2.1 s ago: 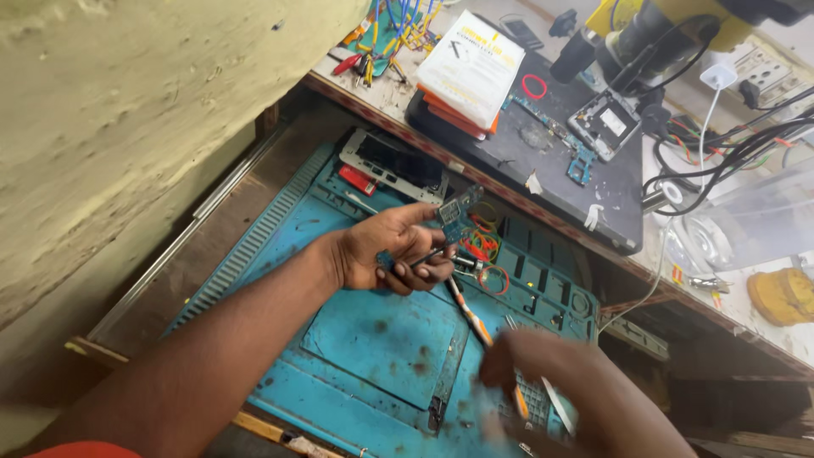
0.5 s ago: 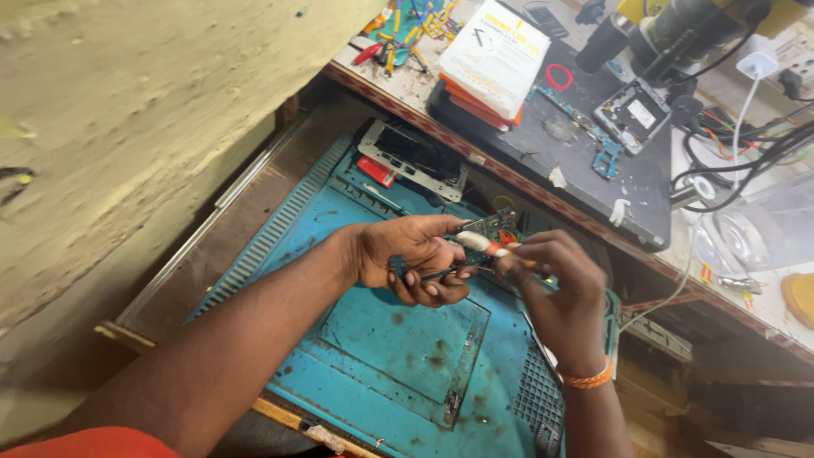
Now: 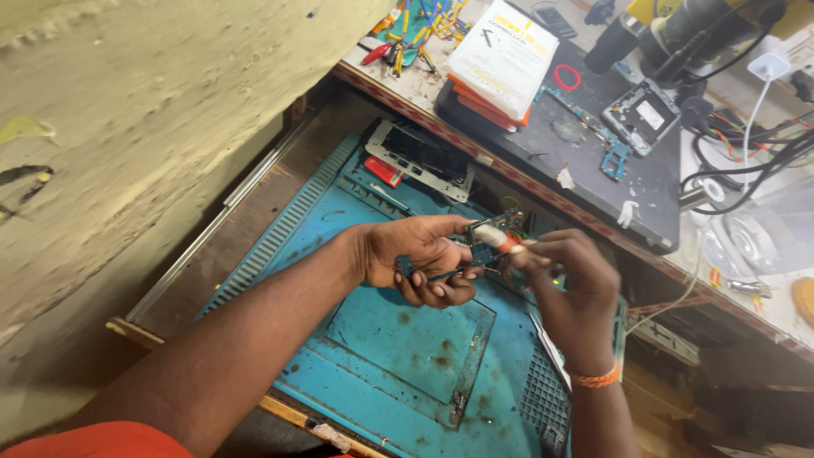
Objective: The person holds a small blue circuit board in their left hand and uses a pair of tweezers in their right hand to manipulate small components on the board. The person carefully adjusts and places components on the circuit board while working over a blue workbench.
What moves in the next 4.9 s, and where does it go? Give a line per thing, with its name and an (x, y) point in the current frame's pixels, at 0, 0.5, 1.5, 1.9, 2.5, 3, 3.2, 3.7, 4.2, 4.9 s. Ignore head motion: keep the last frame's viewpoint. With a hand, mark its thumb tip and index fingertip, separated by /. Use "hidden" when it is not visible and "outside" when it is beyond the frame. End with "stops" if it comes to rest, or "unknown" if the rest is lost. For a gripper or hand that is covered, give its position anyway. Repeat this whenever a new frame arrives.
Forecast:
blue circuit board: (481, 251) (481, 241) (476, 213) (478, 216) (478, 216) (487, 219) (489, 226) (486, 226) (486, 229) (484, 239)
orange and white toothbrush: (528, 254) (547, 252) (458, 368) stops
metal tweezers: (549, 349) (549, 349) (566, 379) (578, 265) (594, 279) (552, 290) (546, 295) stops
left hand: (477, 219)/(459, 278) (476, 215)/(462, 275) (463, 185)/(461, 247) (468, 192)/(465, 254) (463, 175)/(465, 254) (469, 186)/(510, 250) (472, 194)/(507, 248) (473, 207)/(508, 247) (474, 210)/(509, 241) (471, 215)/(510, 241)
right hand: (516, 259)/(524, 251) (530, 253)/(536, 246) (539, 357)/(564, 360) (579, 278)/(589, 255) (569, 258)/(562, 239) (523, 254)/(532, 238) (513, 258)/(522, 243) (518, 261)/(524, 244) (515, 263)/(518, 249) (510, 271)/(510, 251)

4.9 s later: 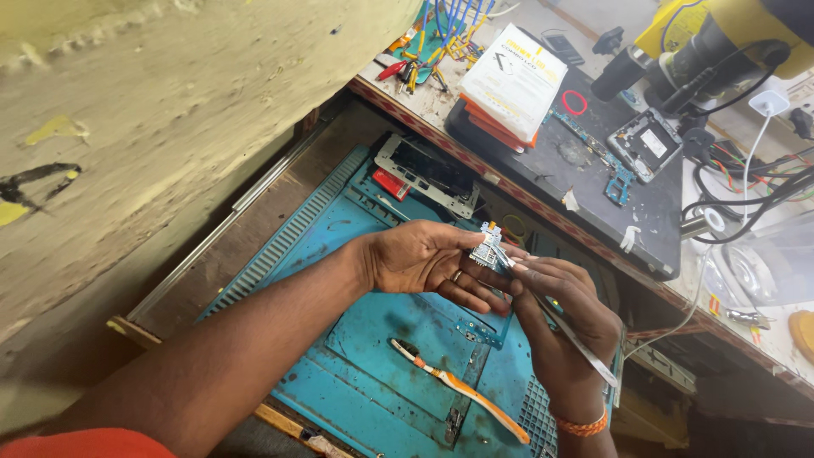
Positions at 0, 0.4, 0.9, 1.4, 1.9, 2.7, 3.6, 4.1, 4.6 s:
metal tweezers: (557, 318) (562, 324) (543, 324) (556, 309) (546, 317) (545, 323) (563, 313) (537, 332) (559, 317)
left hand: (480, 231)/(517, 259) (482, 229)/(509, 283) (477, 226)/(499, 278) (481, 229)/(503, 279) (476, 223)/(496, 275) (476, 223)/(498, 277) (480, 221)/(504, 281) (476, 223)/(494, 274) (480, 224)/(498, 282)
right hand: (516, 290)/(518, 269) (520, 296)/(522, 275) (503, 288)/(510, 270) (515, 289)/(515, 270) (504, 283)/(507, 266) (503, 287)/(504, 270) (518, 286)/(523, 268) (490, 292)/(492, 273) (512, 289)/(517, 272)

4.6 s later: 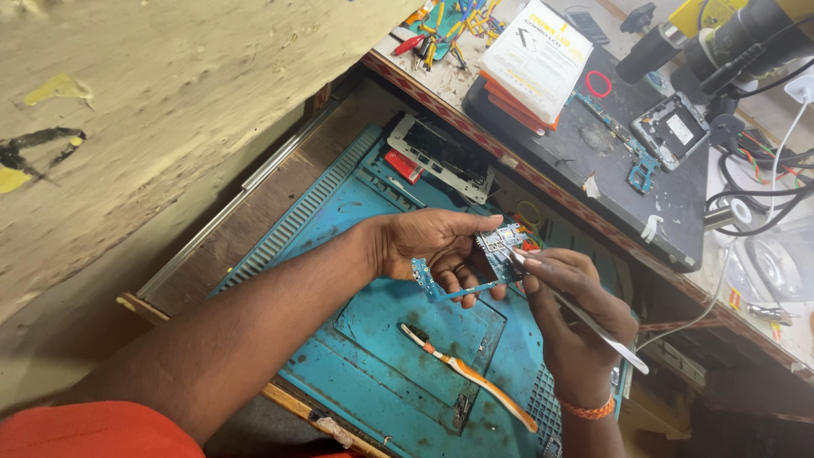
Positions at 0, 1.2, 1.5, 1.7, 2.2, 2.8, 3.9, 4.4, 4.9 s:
blue circuit board: (501, 252) (498, 252) (497, 251) (498, 254) (499, 250) (502, 248) (499, 252) (494, 244) (485, 207)
metal tweezers: (575, 309) (568, 316) (574, 313) (571, 313) (565, 315) (567, 323) (573, 311) (598, 316) (527, 331)
left hand: (495, 212)/(512, 272) (493, 212)/(508, 271) (493, 211)/(508, 273) (495, 212)/(507, 275) (494, 210)/(509, 270) (495, 209)/(515, 268) (496, 210)/(508, 278) (496, 203)/(519, 270) (476, 159)/(525, 223)
right hand: (527, 280)/(533, 262) (520, 279)/(527, 264) (530, 275)/(534, 261) (526, 278)/(531, 262) (519, 274)/(524, 260) (520, 278)/(527, 261) (528, 280)/(531, 263) (545, 279)/(550, 261) (516, 344)/(553, 348)

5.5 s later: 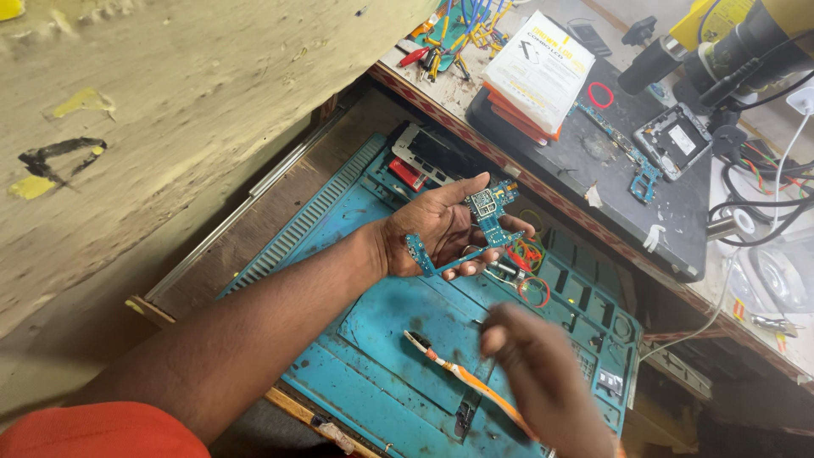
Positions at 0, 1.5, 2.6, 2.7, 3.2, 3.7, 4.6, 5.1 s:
blue circuit board: (487, 215) (508, 224) (617, 364) (612, 357) (527, 245) stops
metal tweezers: (481, 323) (481, 323) hidden hidden hidden (551, 362) (626, 310) (622, 313)
black smartphone in clear case: hidden hidden (181, 181) (152, 117) hidden hidden hidden hidden
left hand: (481, 169)/(529, 233) (505, 182)/(547, 242) (543, 248)/(579, 308) (542, 248)/(579, 306) (525, 202)/(561, 265) (526, 201)/(561, 264) (525, 211)/(567, 257) (525, 214)/(565, 259)
right hand: (483, 335)/(492, 349) outside/(412, 362) (531, 424)/(390, 268) (430, 279)/(342, 286) (543, 405)/(554, 390) (563, 366)/(562, 350) (582, 288)/(599, 269) (576, 289)/(583, 278)

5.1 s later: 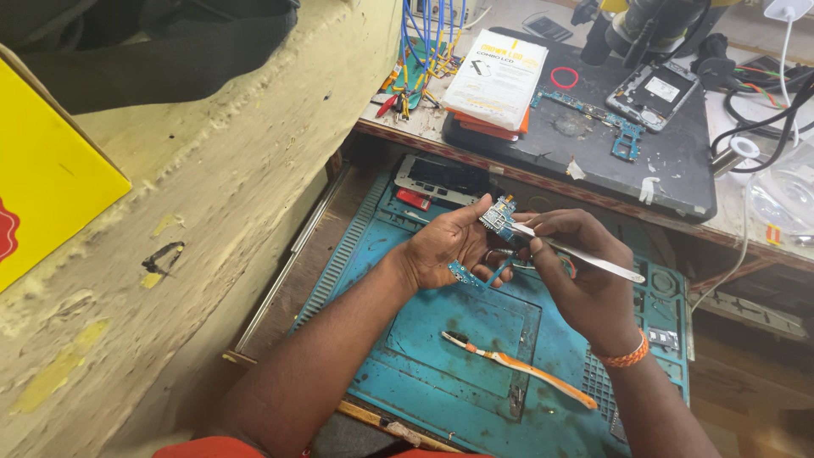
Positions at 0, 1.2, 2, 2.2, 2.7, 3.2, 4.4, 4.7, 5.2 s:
blue circuit board: (500, 220) (491, 220) stops
metal tweezers: (575, 252) (558, 257) (536, 287) (549, 275) (556, 253) (533, 294) (565, 250) (560, 259) (540, 284)
left hand: (486, 191)/(538, 220) (482, 188)/(534, 212) (474, 191)/(523, 207) (482, 187)/(534, 208) stops
right hand: (532, 242)/(535, 230) (518, 246)/(522, 227) (508, 265)/(492, 241) (512, 251)/(509, 237) (521, 239)/(526, 224) (508, 261)/(490, 240) (528, 243)/(530, 224) (520, 246)/(521, 232) (504, 257)/(497, 245)

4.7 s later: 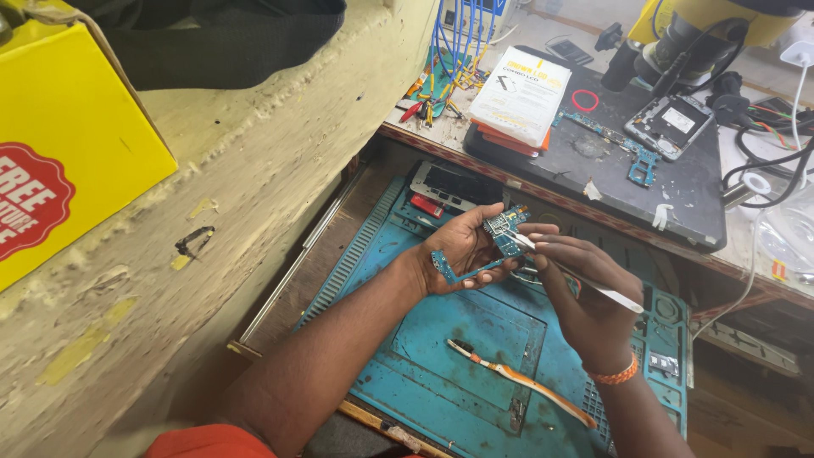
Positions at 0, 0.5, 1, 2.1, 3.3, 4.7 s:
blue circuit board: (506, 233) (502, 229) (507, 234) (505, 232) (493, 212) (496, 215)
orange and white toothbrush: (521, 379) (521, 379) (521, 379) (521, 379) (521, 379) (548, 274)
metal tweezers: (577, 276) (557, 299) (581, 271) (586, 266) (527, 336) (527, 336)
left hand: (498, 201)/(550, 228) (496, 204)/(546, 227) (499, 204)/(545, 230) (496, 198)/(541, 231) (480, 176)/(515, 220) (485, 180)/(517, 218)
right hand: (538, 259)/(540, 246) (521, 270)/(516, 257) (543, 259)/(545, 244) (546, 256)/(548, 239) (513, 274)/(517, 256) (555, 273)/(544, 258)

